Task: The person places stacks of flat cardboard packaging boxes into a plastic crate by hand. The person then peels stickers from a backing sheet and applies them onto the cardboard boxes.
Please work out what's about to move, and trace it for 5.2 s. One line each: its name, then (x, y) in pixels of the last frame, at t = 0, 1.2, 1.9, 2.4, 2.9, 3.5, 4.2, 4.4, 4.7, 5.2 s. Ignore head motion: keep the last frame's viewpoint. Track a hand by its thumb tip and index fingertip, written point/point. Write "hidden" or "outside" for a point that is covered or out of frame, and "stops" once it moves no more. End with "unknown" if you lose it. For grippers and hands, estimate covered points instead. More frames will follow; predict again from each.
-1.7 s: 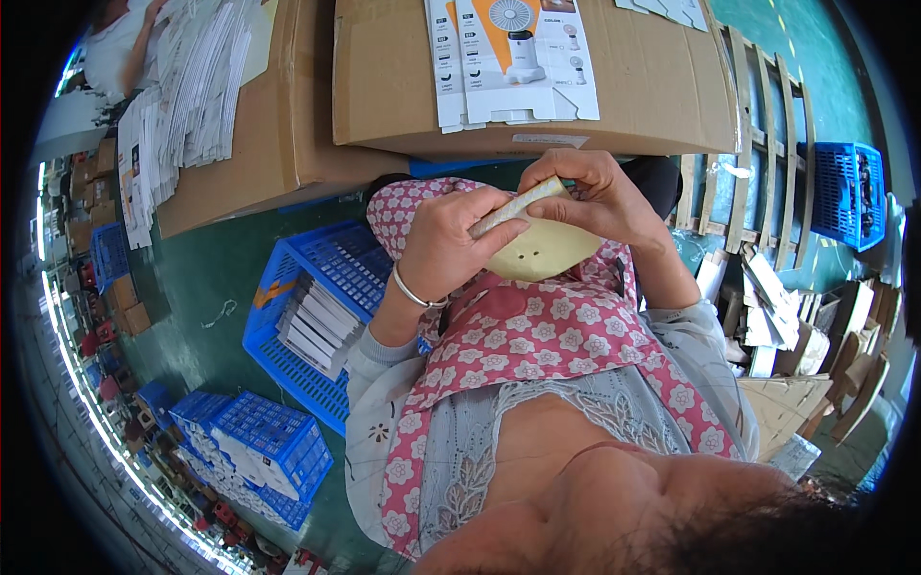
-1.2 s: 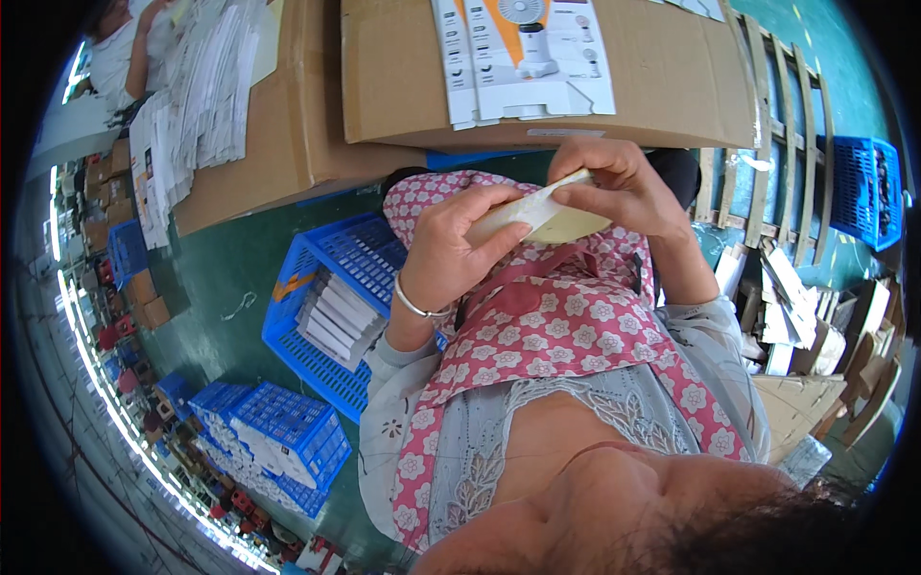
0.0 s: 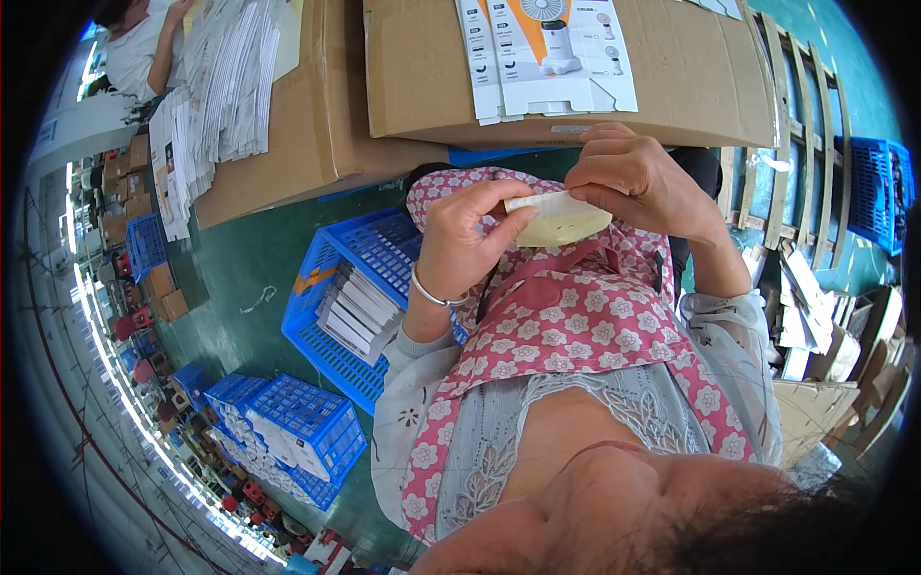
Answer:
yellow sticker backing sheet: (558, 218) (545, 222) (574, 243) (556, 224) (556, 227) (557, 224) (578, 220) (592, 204) (518, 175) (509, 180)
left hand: (532, 211)/(527, 195) (508, 192)/(472, 142) (556, 206)/(552, 199) (537, 186)/(537, 170) (544, 192)/(545, 181) (546, 192)/(547, 181) (558, 194)/(559, 183) (585, 191)/(591, 183) (595, 166)/(592, 162) (591, 167)/(584, 170)
right hand: (577, 201)/(576, 189) (576, 190)/(577, 182) (572, 207)/(577, 205) (572, 191)/(574, 175) (563, 186)/(567, 173) (564, 194)/(566, 179) (611, 151)/(611, 153) (643, 99)/(642, 104) (624, 83)/(626, 85) (623, 83)/(625, 84)

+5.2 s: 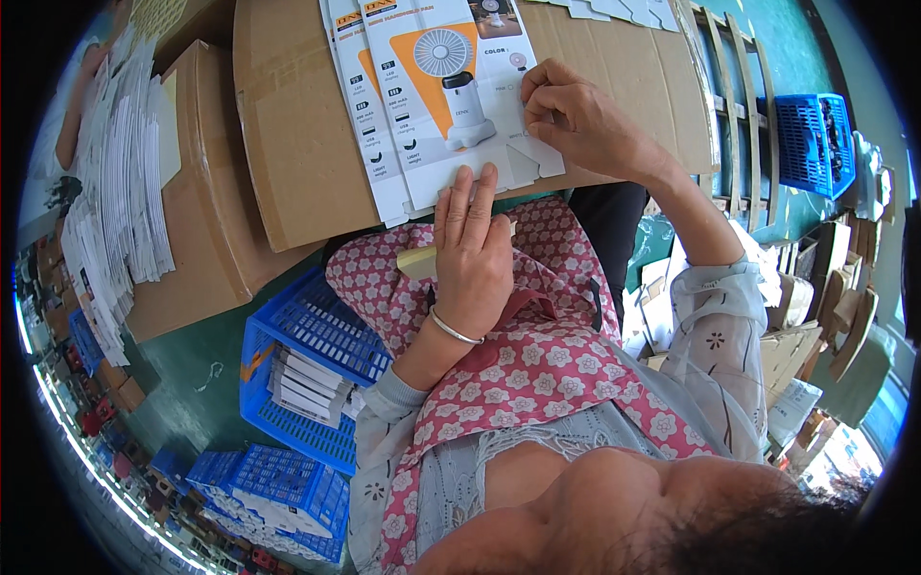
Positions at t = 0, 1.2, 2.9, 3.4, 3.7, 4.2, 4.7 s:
yellow sticker backing sheet: (422, 260) hidden (436, 248) (495, 288) (507, 297) (486, 301) (486, 303)
flat printed fan box: (458, 83) (458, 83) (443, 77) (561, 12) (596, 32) stops
right hand: (531, 124)/(533, 125) (533, 126)/(536, 125) (509, 118)/(543, 72) outside (495, 245)/(487, 228) (489, 253)/(488, 241) (481, 261)/(481, 252)

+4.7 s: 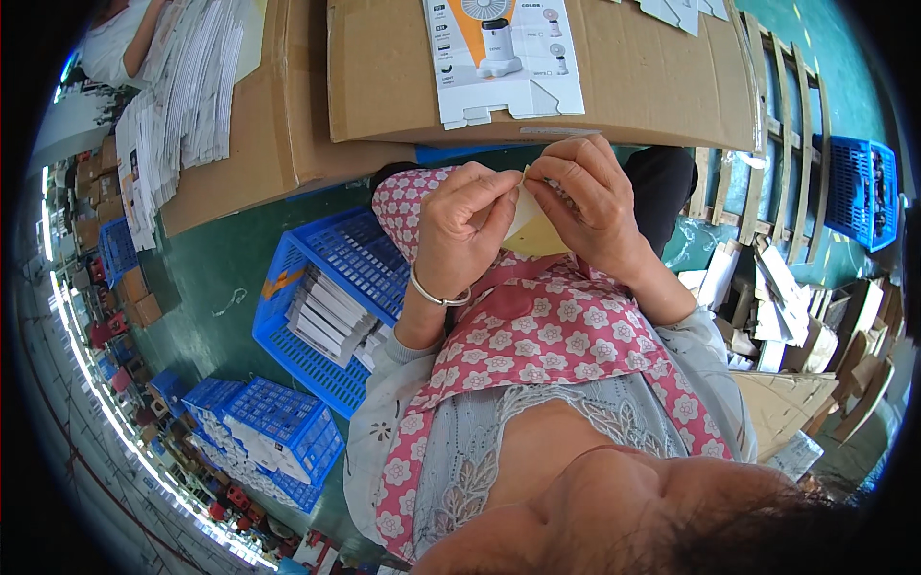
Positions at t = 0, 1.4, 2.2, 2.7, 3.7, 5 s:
yellow sticker backing sheet: (532, 226) (480, 185) (479, 192) (478, 192) (593, 194) (553, 206)
flat printed fan box: (504, 46) (504, 46) (504, 46) (504, 46) (538, 41) (666, 23)
left hand: (512, 192)/(518, 175) (559, 168)/(559, 162) (562, 172)/(560, 170) (563, 173)/(560, 170) (587, 185)/(596, 178) (522, 173)/(517, 157)
right hand: (535, 185)/(537, 169) (583, 76)/(588, 75) (581, 89)/(590, 82) (579, 85)/(586, 78) (578, 101)/(622, 83) (547, 157)/(543, 153)

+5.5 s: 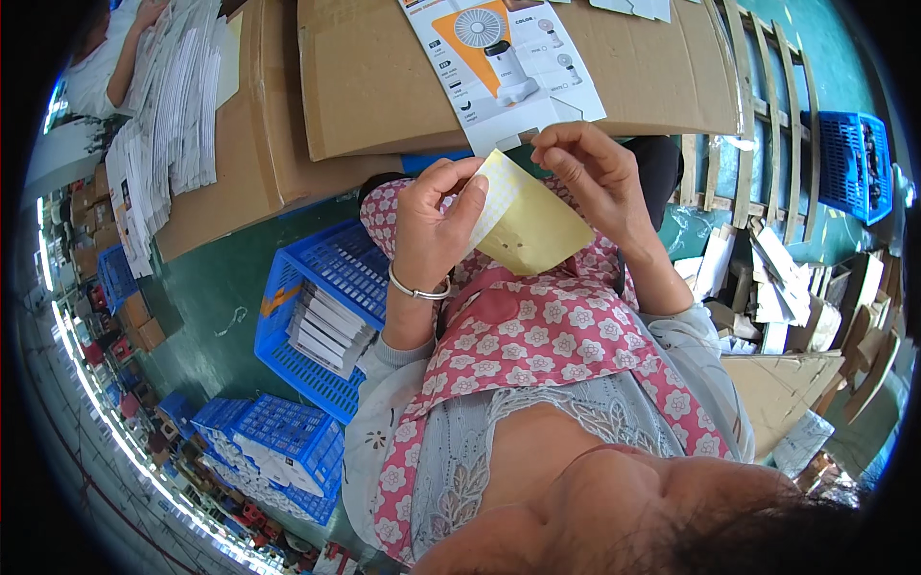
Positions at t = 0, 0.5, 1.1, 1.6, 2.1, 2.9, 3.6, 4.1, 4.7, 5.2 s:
yellow sticker backing sheet: (521, 217) (520, 229) (526, 237) (527, 236) (529, 235) (473, 207) (461, 205) (457, 206) (453, 207) (506, 245)
flat printed fan box: (501, 60) (501, 60) (501, 60) (501, 60) (501, 60) (501, 60) (501, 60) (501, 60) (501, 60) (518, 75)
left hand: (485, 182)/(485, 171) (499, 190)/(493, 178) (511, 203)/(507, 189) (511, 208)/(508, 194) (506, 209)/(507, 196) (559, 204)/(559, 200) (544, 194)/(542, 199) unknown
right hand: (544, 160)/(537, 144) (521, 191)/(519, 180) (525, 196)/(516, 181) (526, 202)/(524, 188) (525, 194)/(523, 190) (600, 82)/(599, 80) (585, 94)/(586, 93) (582, 95)/(584, 93) (606, 46)/(611, 50) (592, 147)/(570, 147)

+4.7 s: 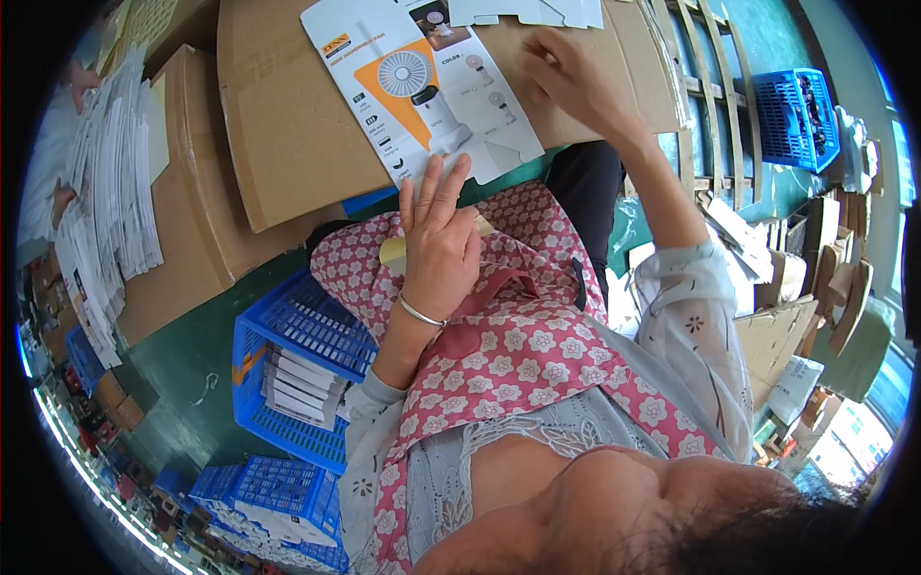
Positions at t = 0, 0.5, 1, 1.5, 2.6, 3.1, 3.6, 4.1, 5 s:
yellow sticker backing sheet: (397, 253) (455, 282) (449, 272) (436, 266) (234, 294) (200, 307) stops
flat printed fan box: (424, 98) (417, 118) outside stops
stack of flat fan boxes: hidden outside outside outside outside outside (349, 55) (386, 93) outside
left hand: (472, 222)/(475, 222) (437, 289)/(437, 281) (416, 274)/(419, 262) (403, 270)/(400, 259) (192, 273)/(187, 265) (195, 291)/(194, 281) (246, 76)/(295, 77) (336, 79)/(291, 61) (367, 100)/(308, 51)
right hand: (524, 60)/(529, 62) (523, 167)/(502, 171) (554, 29)/(583, 29) (522, 6)/outside outside outside (412, 47)/(407, 23) (454, 71)/(416, 47) (449, 82)/outside

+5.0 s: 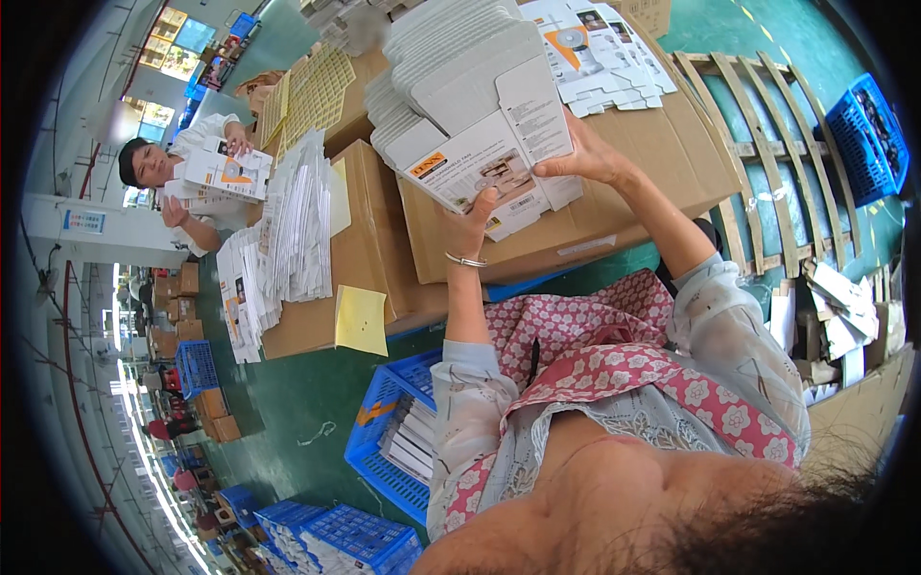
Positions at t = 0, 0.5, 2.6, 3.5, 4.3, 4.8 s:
yellow sticker backing sheet: (361, 319) (361, 319) (361, 319) (361, 319) (373, 318) (474, 335)
stack of flat fan boxes: (475, 122) (534, 213) (513, 175) (505, 176) stops
left hand: (493, 188)/(458, 158) (443, 200)/(466, 174) (439, 207)/(457, 171) (337, 303)/(339, 300) (344, 326)/(342, 327) (425, 348)/(422, 343)
right hand: (535, 176)/(527, 103) (595, 176)/(532, 191) (614, 136)/(563, 132) (684, 125)/(650, 121) (659, 190)/(647, 191) (568, 138)/(558, 117)

